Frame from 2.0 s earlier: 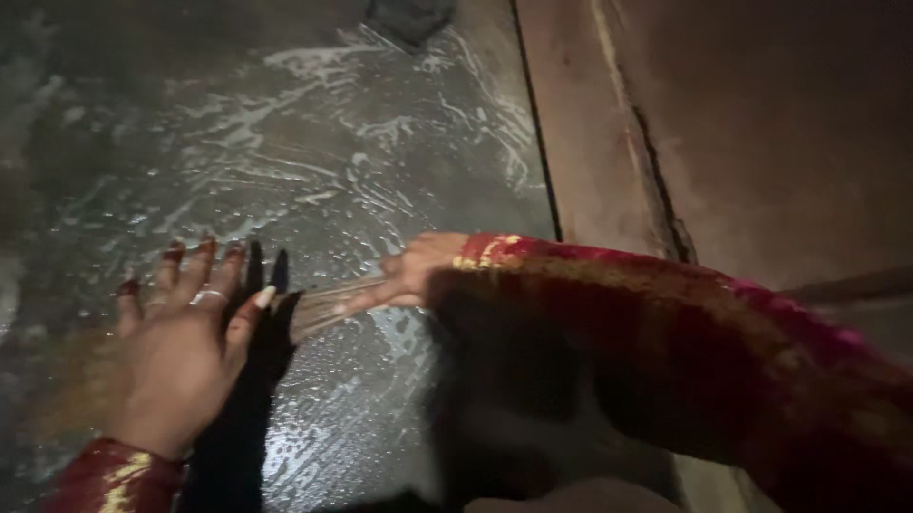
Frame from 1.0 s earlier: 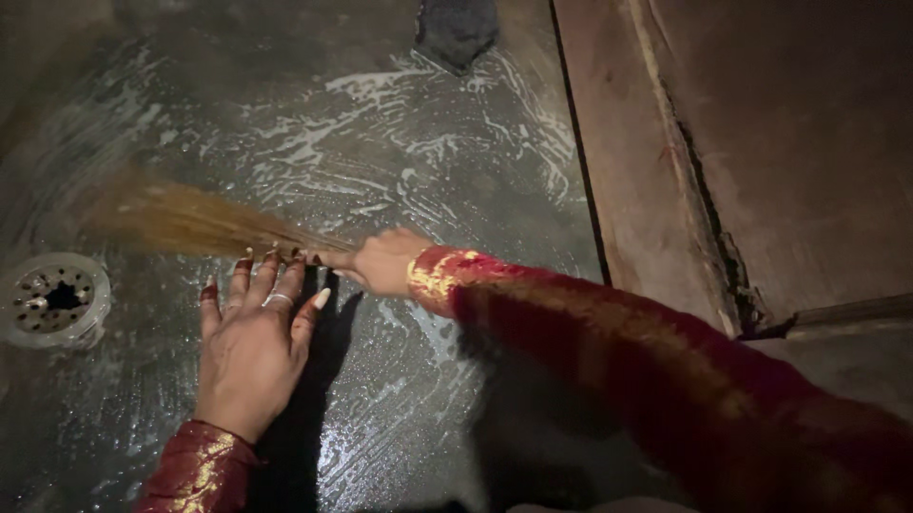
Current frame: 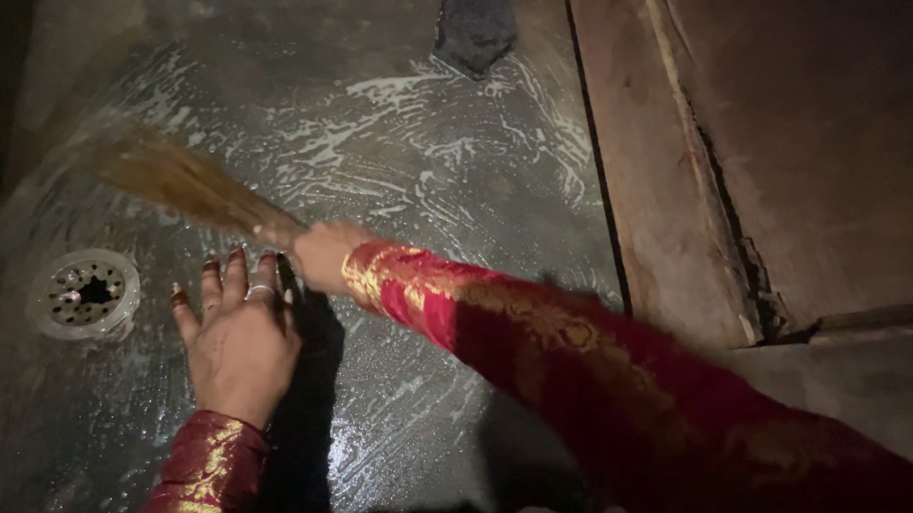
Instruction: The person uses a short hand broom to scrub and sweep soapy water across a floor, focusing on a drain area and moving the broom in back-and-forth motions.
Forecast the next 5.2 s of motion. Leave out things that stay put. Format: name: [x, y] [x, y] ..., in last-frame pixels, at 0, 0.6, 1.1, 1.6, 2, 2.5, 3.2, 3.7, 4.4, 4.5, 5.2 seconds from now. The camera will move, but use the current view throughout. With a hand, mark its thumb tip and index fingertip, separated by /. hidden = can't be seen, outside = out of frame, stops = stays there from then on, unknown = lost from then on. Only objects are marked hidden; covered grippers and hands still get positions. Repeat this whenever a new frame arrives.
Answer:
short straw hand broom: [221, 204] [279, 174] [260, 193] [242, 198] [273, 170] [272, 170] [316, 174] [282, 191] [375, 214] [402, 219] [391, 223]
left hand: [283, 309]/[263, 255] [281, 298]/[262, 258] [280, 301]/[263, 257] [281, 301]/[262, 257] [281, 299]/[265, 258] [284, 297]/[265, 256] [300, 301]/[284, 263] [288, 305]/[287, 294] [348, 336]/[330, 307] [366, 349]/[350, 312] [338, 320]/[342, 273]
right hand: [308, 263]/[259, 232] [337, 241]/[308, 208] [358, 256]/[320, 217] [361, 246]/[292, 216] [373, 242]/[305, 206] [382, 242]/[316, 207] [437, 243]/[367, 206] [361, 303]/[326, 229] [350, 294]/[313, 254] [373, 291]/[355, 265] [423, 235]/[398, 202]

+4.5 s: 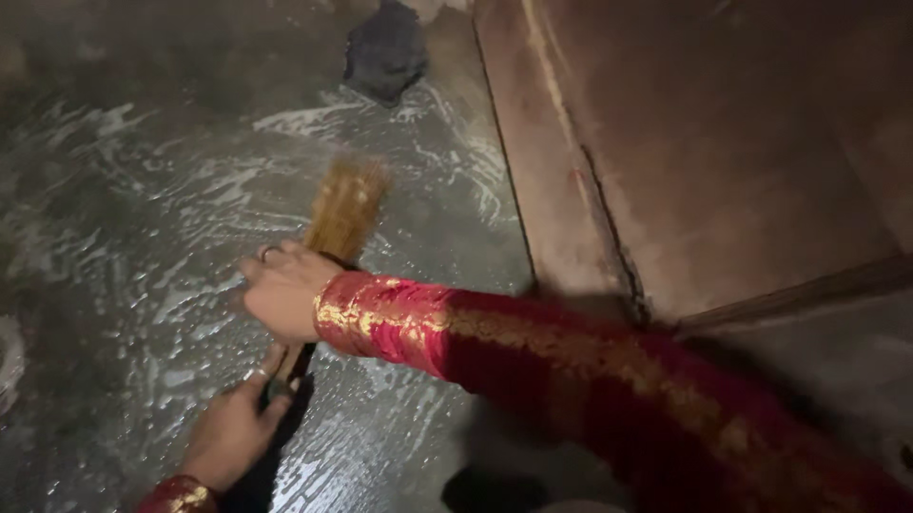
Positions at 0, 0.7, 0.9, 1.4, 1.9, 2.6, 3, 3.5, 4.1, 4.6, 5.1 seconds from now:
short straw hand broom: [317, 256] [305, 262] [335, 285] [310, 264] [308, 264] [319, 293] [149, 304] [343, 267] [312, 225] [216, 246] [85, 257]
left hand: [286, 394]/[268, 357] [253, 367]/[256, 318] [282, 366]/[292, 313] [272, 357]/[278, 307] [282, 357]/[277, 305] [281, 393]/[278, 340] [144, 394]/[114, 355] [315, 344]/[314, 308] [277, 305]/[276, 264] [194, 339]/[175, 292] [126, 340]/[80, 294]
right hand: [277, 333]/[257, 308] [330, 270]/[303, 241] [329, 258]/[304, 227] [317, 264]/[294, 231] [318, 274]/[293, 240] [318, 281]/[283, 247] [318, 276]/[286, 251] [309, 297]/[276, 238] [337, 252]/[314, 213] [326, 252]/[302, 213] [314, 254]/[290, 218]

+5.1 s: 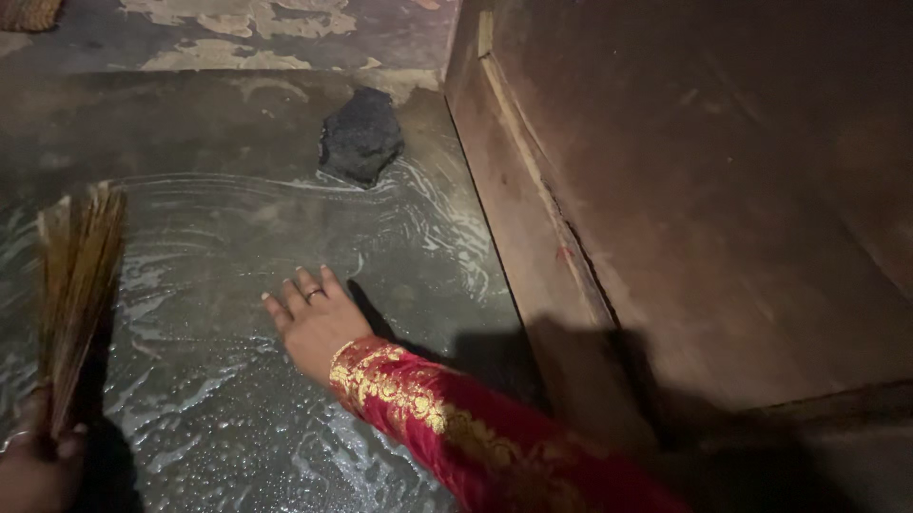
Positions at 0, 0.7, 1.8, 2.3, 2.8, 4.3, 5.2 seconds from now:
short straw hand broom: [67, 335] [171, 362] [201, 326] [80, 307] [13, 356] outside [250, 385]
left hand: [101, 421]/[58, 373] [131, 477]/[116, 427] [166, 429]/[161, 371] [63, 400]/[40, 354] [47, 437]/outside [11, 485]/outside [218, 497]/[211, 438]
right hand: [293, 331]/[270, 294] [279, 339]/[245, 302] [247, 356]/[189, 314] [277, 364]/[211, 331] [274, 364]/[201, 327] [250, 386]/[189, 359] [253, 383]/[179, 350]

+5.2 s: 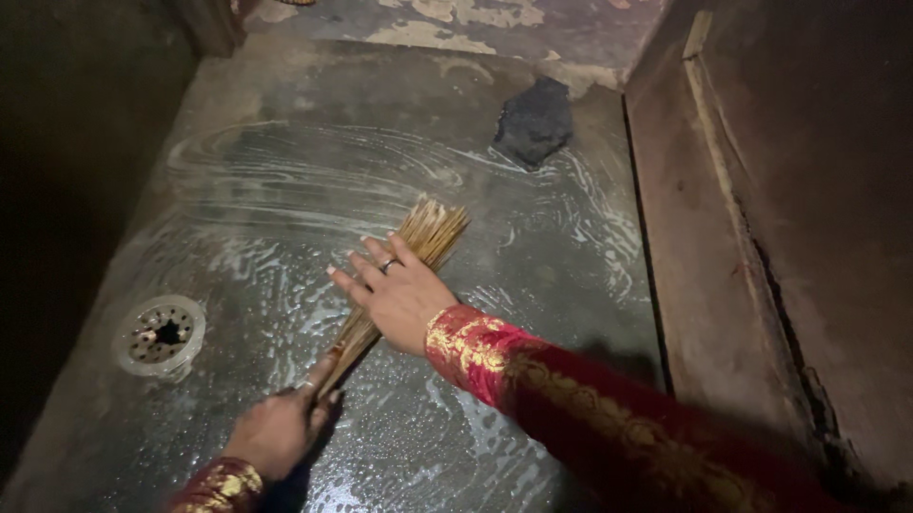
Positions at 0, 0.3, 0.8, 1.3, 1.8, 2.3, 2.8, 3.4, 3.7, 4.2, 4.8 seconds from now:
short straw hand broom: [368, 316] [312, 298] [268, 271] [370, 297] [265, 250] [203, 262] [166, 273] [304, 295] [370, 321] [289, 293] [286, 286]
left hand: [329, 401]/[331, 352] [262, 382]/[265, 342] [276, 364]/[240, 310] [336, 374]/[335, 326] [252, 318]/[235, 286] [203, 331]/[177, 296] [170, 350]/[145, 313] [295, 380]/[276, 332] [340, 406]/[340, 353] [251, 376]/[247, 330] [273, 372]/[252, 327]
right hand: [379, 312]/[332, 268] [390, 307]/[341, 266] [393, 304]/[347, 266] [396, 302]/[332, 259] [411, 305]/[346, 263] [398, 303]/[344, 262] [400, 303]/[347, 260] [402, 304]/[343, 261] [391, 304]/[341, 261] [403, 305]/[353, 261] [402, 306]/[348, 264]

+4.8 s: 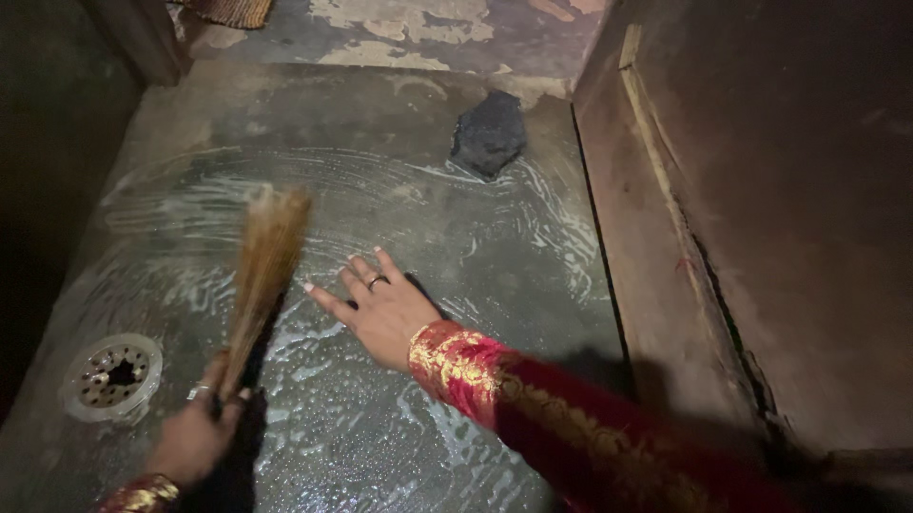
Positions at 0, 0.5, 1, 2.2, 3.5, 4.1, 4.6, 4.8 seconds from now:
short straw hand broom: [250, 311] [367, 337] [352, 332] [339, 296] [286, 294] [290, 310] stops
left hand: [239, 402]/[215, 356] [337, 424]/[330, 372] [308, 414]/[314, 371] [369, 382]/[360, 362] [282, 347]/[283, 340] [326, 356]/[327, 325] [325, 362]/[329, 330] [317, 368]/[323, 340]
right hand: [368, 324]/[309, 285] [356, 338]/[307, 285] [354, 330]/[305, 286] [339, 325]/[344, 275] [354, 344]/[324, 322] [371, 386]/[366, 378] [369, 395]/[374, 389] [364, 396]/[373, 391]

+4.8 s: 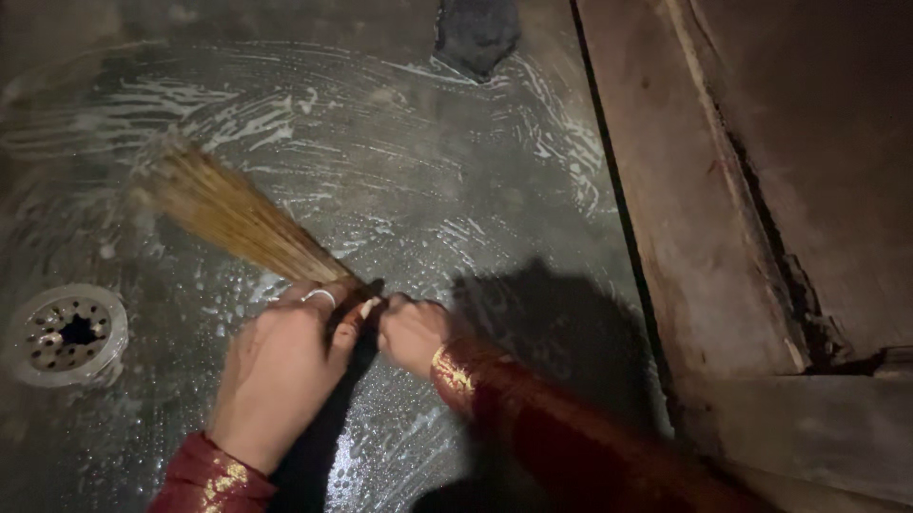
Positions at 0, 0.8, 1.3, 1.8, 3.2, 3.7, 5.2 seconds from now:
short straw hand broom: [285, 249] [278, 235] [272, 237] [277, 230] [275, 207] [254, 227] [204, 174]
left hand: [353, 318]/[351, 286] [344, 318]/[349, 288] [351, 315]/[352, 291] [342, 323]/[350, 285] [333, 318]/[336, 288] [328, 329]/[334, 293] [263, 295]/[198, 230]
right hand: [384, 338]/[392, 332] [359, 318]/[351, 308] [339, 326]/[332, 308] [324, 313]/[311, 289] [326, 303]/[302, 241] [300, 295]/[280, 258] [285, 244]/[237, 206]

